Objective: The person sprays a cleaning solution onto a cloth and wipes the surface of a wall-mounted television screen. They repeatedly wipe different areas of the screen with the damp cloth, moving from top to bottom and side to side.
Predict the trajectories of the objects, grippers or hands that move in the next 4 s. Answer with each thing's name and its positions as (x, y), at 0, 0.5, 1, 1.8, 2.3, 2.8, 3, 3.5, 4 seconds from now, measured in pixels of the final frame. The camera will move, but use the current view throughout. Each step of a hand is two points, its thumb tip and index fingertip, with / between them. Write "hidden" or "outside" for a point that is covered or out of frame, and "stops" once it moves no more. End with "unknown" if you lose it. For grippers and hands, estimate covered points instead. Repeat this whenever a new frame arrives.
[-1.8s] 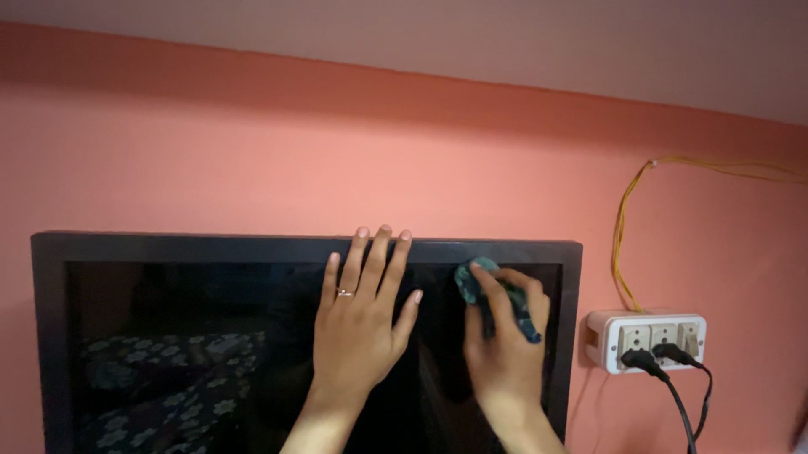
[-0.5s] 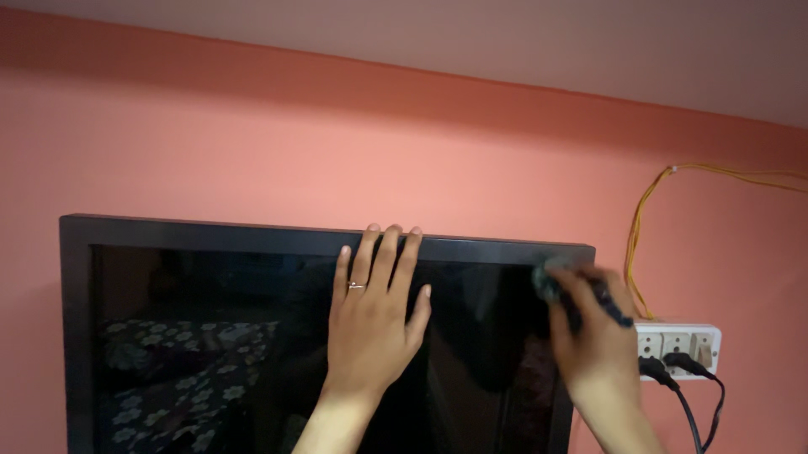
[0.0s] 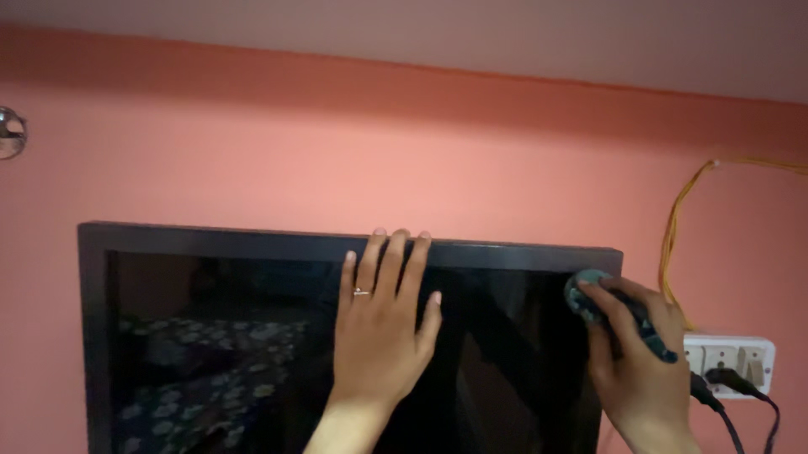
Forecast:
blue-green patterned cloth: (598, 301) (601, 318) (613, 318) (581, 322) (579, 322) (565, 321) (556, 320) (544, 317) (539, 305)
left hand: (436, 297)/(421, 236) (438, 300)/(414, 233) (457, 316)/(426, 237) (474, 326)/(458, 249) (539, 374)/(562, 298) (548, 356)/(543, 300) (532, 345)/(528, 287) (526, 355)/(555, 290) (529, 347)/(548, 287)
right hand: (591, 316)/(589, 282) (604, 339)/(588, 306) (618, 338)/(593, 306) (581, 343)/(564, 306) (563, 347)/(568, 290) (576, 389)/(572, 280) (598, 378)/(585, 273) (614, 360)/(595, 265) (591, 328)/(589, 317)

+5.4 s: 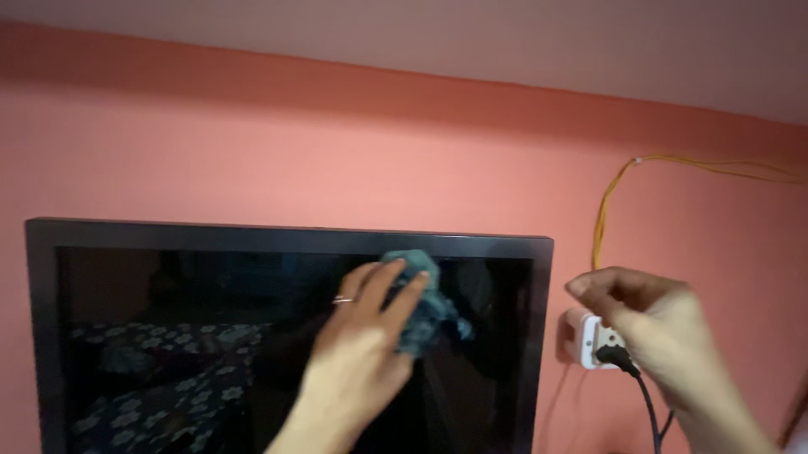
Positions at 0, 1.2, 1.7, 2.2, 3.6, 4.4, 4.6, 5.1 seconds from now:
blue-green patterned cloth: (419, 300) (380, 286) (384, 289) (391, 288) (379, 259) (423, 283) (362, 279) (443, 308)
left hand: (408, 333)/(422, 274) (360, 331)/(392, 256) (368, 329)/(395, 262) (374, 335)/(395, 265) (401, 298)/(381, 242) (422, 328)/(437, 280) (356, 318)/(372, 269) (453, 347)/(461, 312)
right hand: (580, 283)/(576, 297) (464, 361)/(483, 359) (469, 365)/(469, 338) (522, 352)/(538, 275) (487, 330)/(505, 262) (466, 356)/(478, 275) (468, 354)/(481, 271) (472, 351)/(485, 270)

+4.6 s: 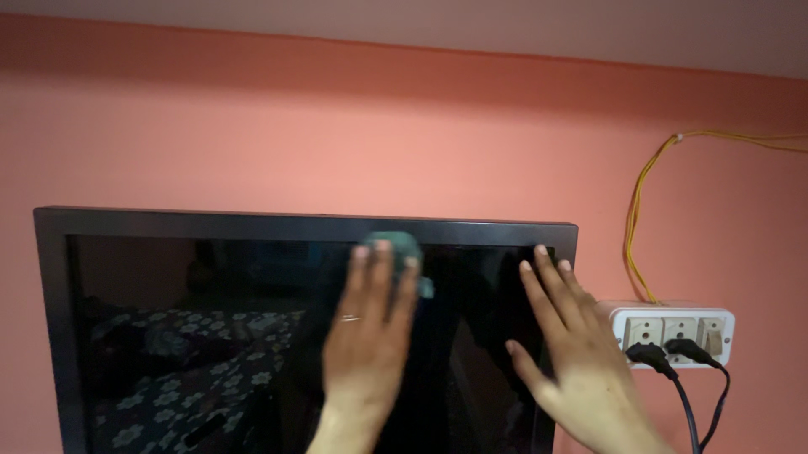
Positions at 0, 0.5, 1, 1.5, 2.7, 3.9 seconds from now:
blue-green patterned cloth: (395, 266) (482, 298) (370, 239) (440, 217) (557, 267) (570, 333)
left hand: (389, 308)/(406, 255) (494, 340)/(502, 303) (372, 289)/(381, 226) (448, 256)/(453, 204) (507, 305)/(551, 217) (455, 285)/(449, 221)
right hand: (510, 348)/(525, 258) (514, 345)/(529, 257) (519, 340)/(539, 256) (523, 341)/(547, 256) (548, 331)/(563, 273) (579, 374)/(567, 327)

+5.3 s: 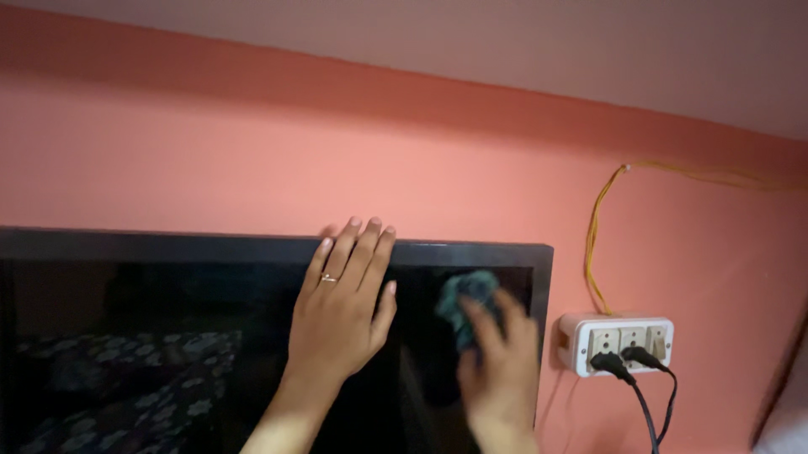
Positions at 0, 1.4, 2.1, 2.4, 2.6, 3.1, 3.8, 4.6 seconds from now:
blue-green patterned cloth: (471, 305) (502, 334) (506, 397) (514, 342) (522, 390) (544, 332) (536, 382) (491, 315)
left hand: (390, 285)/(388, 230) (415, 326)/(395, 260) (400, 366)/(383, 305) (397, 364)/(381, 305) stops
right hand: (479, 351)/(469, 297) (508, 380)/(500, 334) (514, 429)/(502, 383) (520, 391)/(509, 342) (529, 415)/(520, 373) (554, 373)/(546, 324) (546, 405)/(536, 363) (485, 360)/(486, 304)

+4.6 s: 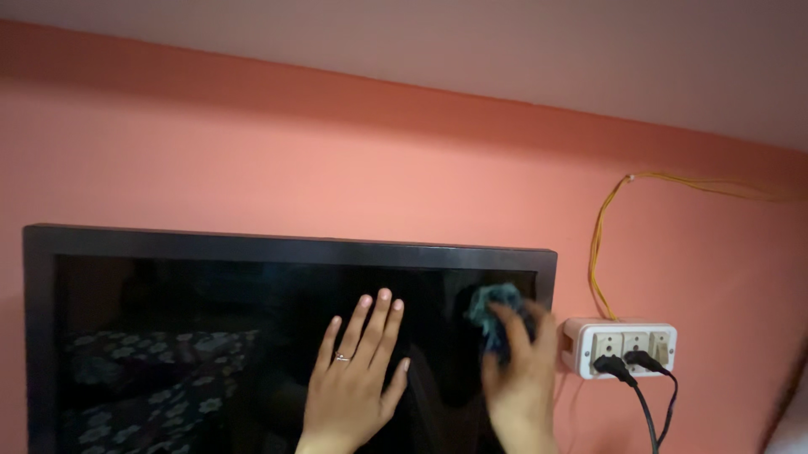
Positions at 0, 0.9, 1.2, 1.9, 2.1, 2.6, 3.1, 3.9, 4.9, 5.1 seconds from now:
blue-green patterned cloth: (499, 317) (435, 350) (462, 314) (408, 341) (456, 343) (392, 304) (405, 302) (475, 312) (498, 319) (501, 340)
left hand: (404, 362)/(396, 306) (370, 346)/(338, 289) (370, 348)/(340, 290) (367, 350)/(340, 291) (367, 351)/(337, 292) (347, 355)/(334, 293) stops
right hand: (493, 358)/(493, 306) (447, 395)/(427, 338) (461, 362)/(453, 307) (428, 390)/(403, 337) (459, 385)/(446, 333) (390, 340)/(387, 299) (401, 346)/(388, 287) (465, 348)/(457, 297) (497, 350)/(488, 312) (502, 364)/(491, 322)

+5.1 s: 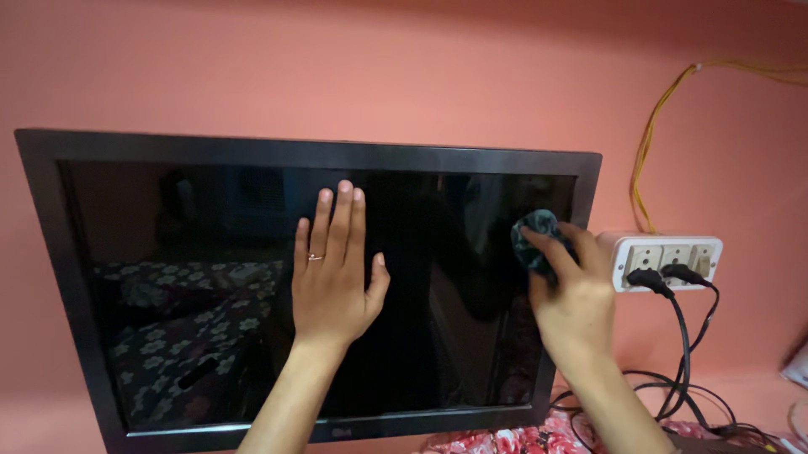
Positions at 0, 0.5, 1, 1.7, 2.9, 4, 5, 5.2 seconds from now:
blue-green patterned cloth: (540, 243) (556, 240) (559, 245) (556, 275) (493, 298) (523, 261) (517, 263) (473, 289)
left hand: (375, 258)/(356, 194) (374, 260)/(355, 195) (375, 257)/(354, 190) (430, 293)/(375, 194) (419, 293)/(373, 198) (422, 296)/(373, 203) (418, 304)/(373, 208) (415, 304)/(372, 209)
right hand: (539, 268)/(531, 225) (557, 269)/(550, 229) (557, 280)/(550, 236) (551, 298)/(547, 254) (512, 330)/(490, 284) (528, 307)/(506, 254) (518, 312)/(497, 262) (491, 334)/(460, 286)

